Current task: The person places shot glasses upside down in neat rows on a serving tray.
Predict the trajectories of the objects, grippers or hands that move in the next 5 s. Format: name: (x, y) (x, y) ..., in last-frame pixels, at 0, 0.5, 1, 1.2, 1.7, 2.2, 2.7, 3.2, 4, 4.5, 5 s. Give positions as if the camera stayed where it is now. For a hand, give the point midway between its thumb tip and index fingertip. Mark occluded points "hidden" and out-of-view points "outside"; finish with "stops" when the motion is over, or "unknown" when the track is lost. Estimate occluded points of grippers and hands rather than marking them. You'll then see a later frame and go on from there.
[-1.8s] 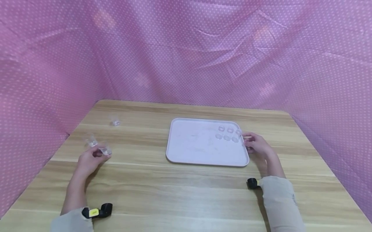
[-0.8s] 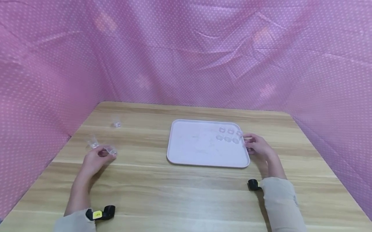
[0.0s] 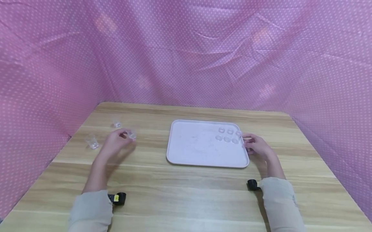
clear shot glass: (130, 135) (151, 127) (171, 122) (177, 121) (192, 123) (198, 124) (202, 126) (202, 127) (210, 131) stops
left hand: (131, 136) (152, 128) (170, 124) (175, 124) (190, 128) (196, 128) (199, 127) (201, 124) (210, 126) (213, 128) (209, 126)

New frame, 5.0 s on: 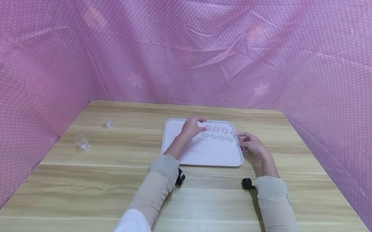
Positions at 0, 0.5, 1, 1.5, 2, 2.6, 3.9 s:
left hand: (204, 125) (179, 117) (151, 113) (118, 114) (82, 124) (78, 138) (82, 145)

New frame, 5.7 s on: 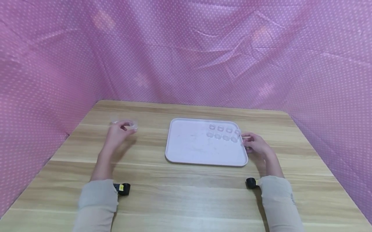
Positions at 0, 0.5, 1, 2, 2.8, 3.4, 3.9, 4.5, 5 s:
clear shot glass: (133, 126) (147, 122) (162, 119) (188, 118) (195, 122) (193, 125) (197, 128) (202, 129) (202, 129)
left hand: (132, 127) (147, 124) (160, 122) (185, 122) (188, 122) (191, 121) (197, 122) (202, 125) (203, 125)

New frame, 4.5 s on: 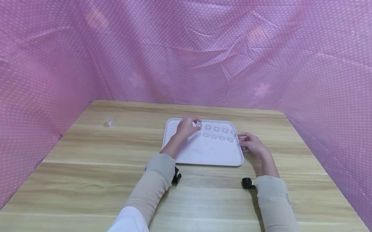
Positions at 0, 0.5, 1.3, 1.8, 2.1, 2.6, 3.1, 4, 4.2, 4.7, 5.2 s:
clear shot glass: (110, 121) (110, 121) (110, 121) (110, 121) (110, 121) (110, 121) (110, 121) (109, 122) (111, 122) (116, 119) (125, 118)
left hand: (198, 125) (199, 125) (171, 114) (140, 108) (120, 108) (104, 114) (107, 120) (110, 124) (111, 124) (117, 121) (125, 120)

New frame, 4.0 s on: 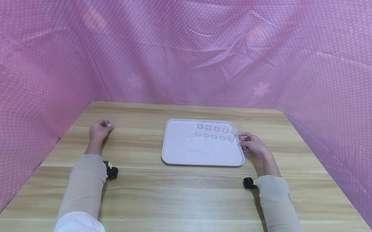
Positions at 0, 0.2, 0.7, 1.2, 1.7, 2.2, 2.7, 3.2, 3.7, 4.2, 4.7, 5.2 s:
clear shot glass: (109, 123) (110, 123) (115, 119) (124, 119) (136, 118) (148, 117) (160, 116) (170, 116) (177, 118) (181, 120) (181, 122) (181, 127)
left hand: (109, 125) (110, 125) (116, 122) (125, 121) (136, 120) (148, 119) (158, 119) (168, 119) (174, 120) (176, 122) (175, 121) (178, 120)

